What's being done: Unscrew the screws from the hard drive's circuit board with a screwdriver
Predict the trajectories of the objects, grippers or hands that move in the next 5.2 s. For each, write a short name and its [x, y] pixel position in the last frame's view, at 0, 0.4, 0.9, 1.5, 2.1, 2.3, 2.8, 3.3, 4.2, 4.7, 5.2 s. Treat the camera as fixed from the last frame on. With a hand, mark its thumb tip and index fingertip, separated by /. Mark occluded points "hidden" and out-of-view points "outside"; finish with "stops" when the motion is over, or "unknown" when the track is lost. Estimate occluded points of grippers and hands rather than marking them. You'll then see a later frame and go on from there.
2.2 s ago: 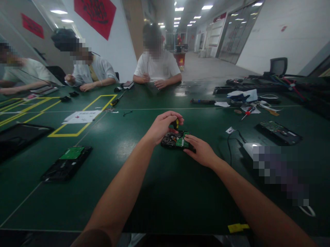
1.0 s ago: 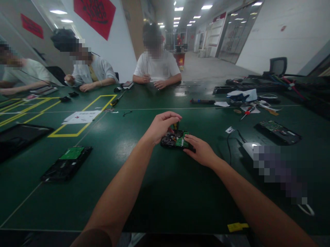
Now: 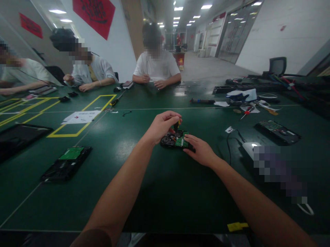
left hand: [180, 118]/[181, 118] [179, 118]/[181, 117] [183, 121]/[179, 120] [179, 119]/[183, 117] [180, 119]/[184, 117] [182, 120]/[184, 119] [183, 121]/[184, 120] [182, 119]/[182, 119] [183, 121]/[175, 121] [179, 117]/[181, 117] [182, 119]/[175, 121]

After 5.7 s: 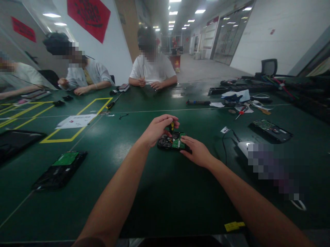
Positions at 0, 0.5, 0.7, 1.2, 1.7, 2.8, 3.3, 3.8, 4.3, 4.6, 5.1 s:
left hand: [174, 118]/[178, 120] [178, 122]/[174, 125] [176, 120]/[178, 121] [178, 121]/[174, 122] [176, 121]/[181, 119] [177, 121]/[179, 121] [173, 120]/[176, 118] [176, 120]/[178, 120] [176, 120]/[176, 122] [175, 122]/[181, 122] [178, 122]/[173, 124]

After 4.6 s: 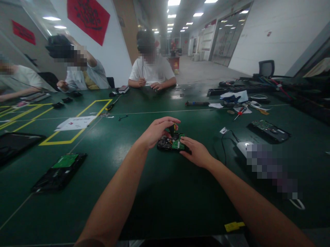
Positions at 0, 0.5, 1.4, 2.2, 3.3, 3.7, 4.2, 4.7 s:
left hand: [174, 123]/[180, 123] [177, 124]/[173, 125] [179, 124]/[173, 126] [178, 123]/[172, 125] [179, 125]/[177, 124] stops
right hand: [182, 151]/[179, 141] [182, 151]/[179, 141] [182, 152]/[179, 141] [182, 151]/[179, 141] [182, 151]/[179, 141] [184, 149]/[184, 138] [216, 140]/[230, 130] [215, 138]/[225, 132]

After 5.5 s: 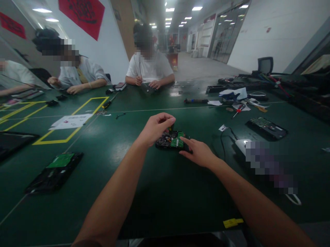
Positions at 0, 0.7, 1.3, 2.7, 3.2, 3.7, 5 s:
left hand: [176, 119]/[175, 121] [175, 118]/[176, 120] [172, 118]/[176, 118] [174, 119]/[179, 118] [173, 118]/[176, 118] [169, 119]/[174, 121] [167, 118]/[171, 120]

